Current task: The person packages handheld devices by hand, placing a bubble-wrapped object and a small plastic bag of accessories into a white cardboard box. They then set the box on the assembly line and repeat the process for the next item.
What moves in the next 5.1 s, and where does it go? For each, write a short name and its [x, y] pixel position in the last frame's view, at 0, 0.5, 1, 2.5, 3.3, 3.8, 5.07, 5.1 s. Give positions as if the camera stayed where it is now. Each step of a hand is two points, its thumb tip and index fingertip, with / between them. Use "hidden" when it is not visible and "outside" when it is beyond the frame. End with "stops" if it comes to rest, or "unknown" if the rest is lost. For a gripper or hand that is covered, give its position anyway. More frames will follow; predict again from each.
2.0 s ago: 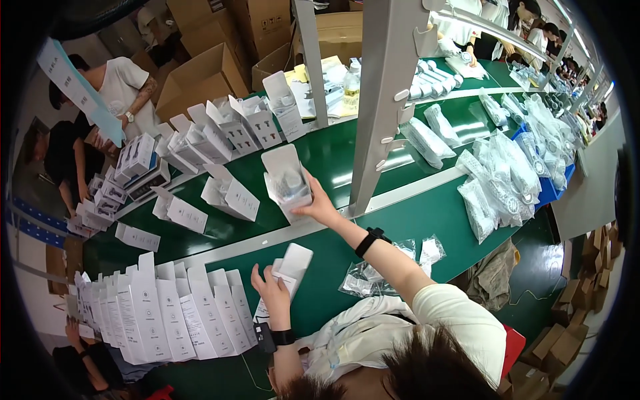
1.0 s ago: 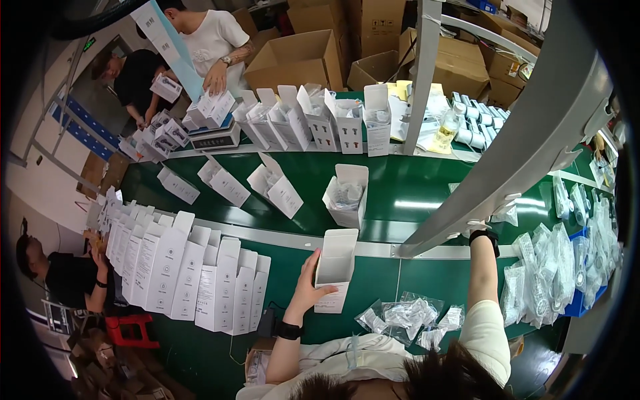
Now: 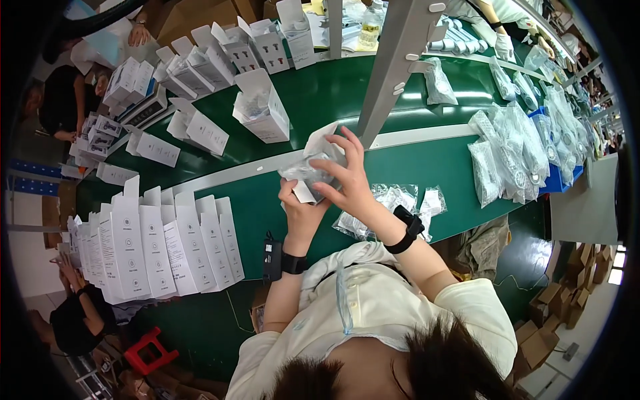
white cardboard box: [311, 180] [291, 192] [297, 189] [310, 105] [261, 104] stops
white cardboard box: hidden hidden hidden [274, 206] [306, 200] [318, 166] [292, 179] [293, 178]
bubble-wrapped device: [312, 166] [292, 198] [297, 192] [311, 101] [256, 97] stops
bubble-wrapped device: [439, 83] [439, 83] [439, 83] [439, 83] [383, 82] [392, 90] [303, 184] [302, 185]
small plastic accessory bag: hidden [355, 220] [347, 182] hidden hidden hidden hidden hidden
left hand: [336, 195]/[295, 182] [301, 208]/[280, 198] [284, 190]/[277, 193] [287, 230]/[258, 202] [312, 195]/[288, 173] [326, 186]/[304, 157] [308, 199]/[275, 191] [306, 198]/[274, 189]
right hand: [325, 177]/[330, 148] [356, 228]/[347, 222] [345, 194]/[349, 189] [309, 130]/[330, 90] [392, 78]/[399, 76] [401, 93]/[401, 84] [398, 200]/[400, 189] [398, 199]/[400, 188]

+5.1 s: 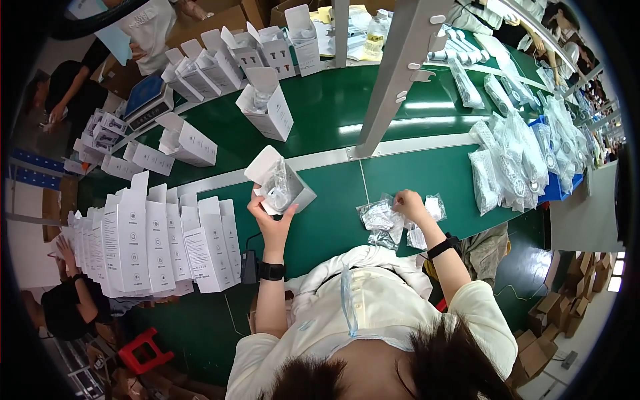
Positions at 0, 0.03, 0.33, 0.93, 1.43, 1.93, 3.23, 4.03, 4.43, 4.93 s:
white cardboard box: [282, 185] [280, 185] [267, 190] [254, 197] [252, 196] [251, 197] [263, 179] [302, 101] stops
white cardboard box: hidden hidden hidden hidden hidden [201, 259] [207, 241] [296, 199] [302, 198] [318, 180]
bubble-wrapped device: [279, 186] [277, 186] [268, 184] [259, 200] [256, 199] [252, 199] [264, 181] [302, 94] stops
bubble-wrapped device: [484, 182] [484, 182] [484, 182] [484, 182] [484, 182] [484, 182] [484, 182] [484, 182] [487, 181] [442, 156]
small plastic accessory bag: [396, 210] [395, 209] [392, 197] [277, 186] [288, 182] [289, 195] hidden hidden hidden hidden
left hand: [297, 206]/[265, 197] [296, 204]/[264, 194] [286, 196]/[276, 185] [274, 196]/[270, 182] [278, 194]/[277, 182] [280, 191]/[276, 187] [229, 254]/[205, 226] [288, 191]/[276, 180] [294, 212]/[265, 182] [328, 205]/[297, 186]
right hand: [391, 209]/[394, 198] [391, 208]/[394, 197] [387, 193]/[390, 185] [287, 187]/[279, 182] [302, 193]/[291, 182] [303, 200]/[294, 198] [294, 204]/[285, 155] [371, 224]/[370, 201] [462, 173]/[476, 159] [446, 148]/[461, 124]

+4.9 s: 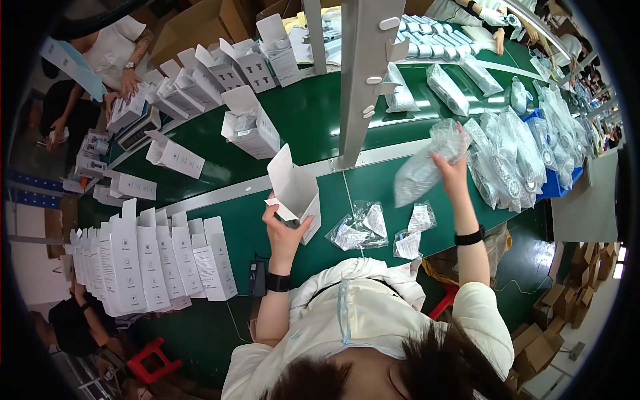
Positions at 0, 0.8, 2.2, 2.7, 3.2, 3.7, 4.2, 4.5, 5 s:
white cardboard box: [295, 198] [274, 216] [272, 134] [249, 116] stops
white cardboard box: hidden [211, 269] [233, 243] [279, 228] [280, 193] [302, 188] [314, 227] [314, 229] [314, 211]
bubble-wrapped device: [428, 166] [275, 218] [271, 139] [245, 111] stops
bubble-wrapped device: [398, 91] [398, 91] [398, 91] [398, 91] [339, 100] [436, 152] [312, 216] [322, 220] [311, 221]
left hand: [311, 219]/[278, 202] [299, 231]/[264, 221] [246, 259]/[226, 236] [278, 232]/[267, 213] [290, 214]/[266, 190] [318, 209]/[288, 192] [333, 230]/[301, 208] [333, 237]/[301, 214] [323, 228]/[286, 206]
right hand: [435, 155]/[452, 128] [352, 240]/[340, 222] [282, 169]/[295, 124] [349, 186]/[344, 181] [346, 99]/[354, 83] [450, 149]/[452, 134] [342, 203]/[335, 175] [351, 206]/[341, 188] [348, 200]/[340, 182]

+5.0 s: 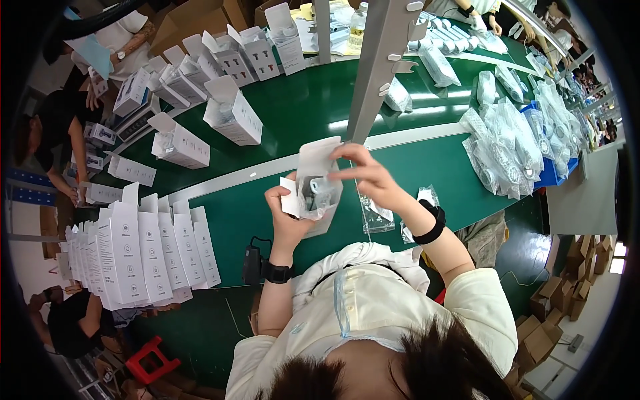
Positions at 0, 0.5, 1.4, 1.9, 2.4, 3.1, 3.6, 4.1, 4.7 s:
white cardboard box: [315, 193] [287, 203] [275, 166] [282, 94] stops
white cardboard box: hidden [122, 248] [137, 236] [295, 208] [303, 214] [314, 182] [328, 190] [308, 183] [294, 185]
bubble-wrapped device: [318, 193] [288, 199] [275, 167] [278, 88] [278, 88] [278, 88] hidden hidden hidden
bubble-wrapped device: [397, 95] [397, 95] [397, 95] [397, 95] [397, 95] [357, 75] outside [312, 167] [287, 165]
small plastic accessory bag: [377, 214] [361, 205] hidden hidden hidden hidden hidden hidden hidden
small plastic accessory bag: [427, 197] [427, 197] [427, 197] [427, 197] [401, 188] [393, 150] [391, 159] [390, 164] [300, 201]
left hand: [323, 213]/[285, 191] [288, 211]/[279, 209] [150, 268]/[119, 245] [298, 231]/[282, 202] [308, 211]/[289, 180] [320, 206]/[303, 178] [345, 203]/[324, 184] [316, 205]/[292, 189] [287, 191]/[284, 188]
right hand: [349, 183]/[340, 165] [369, 202]/[370, 187] [282, 197]/[287, 140] [308, 157]/[317, 127] [396, 194]/[406, 174] [369, 106]/[371, 85] [367, 158]/[404, 134] [386, 168]/[388, 147] [306, 214]/[295, 204]

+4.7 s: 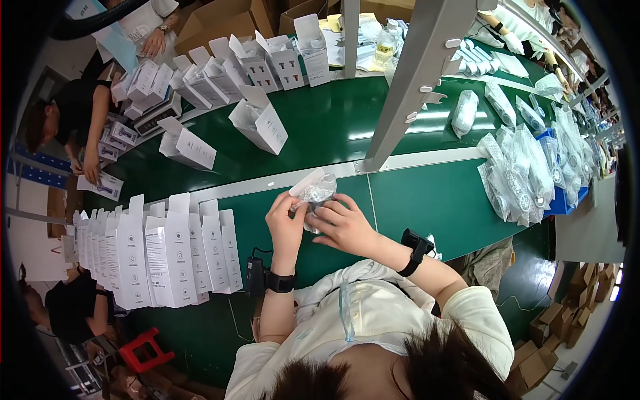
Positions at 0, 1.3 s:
white cardboard box: [312, 202] [300, 101]
bubble-wrapped device: [319, 194] [302, 92]
left hand: [304, 207]/[301, 204] [285, 144]/[279, 123]
right hand: [321, 231]/[311, 221] [306, 126]/[323, 89]

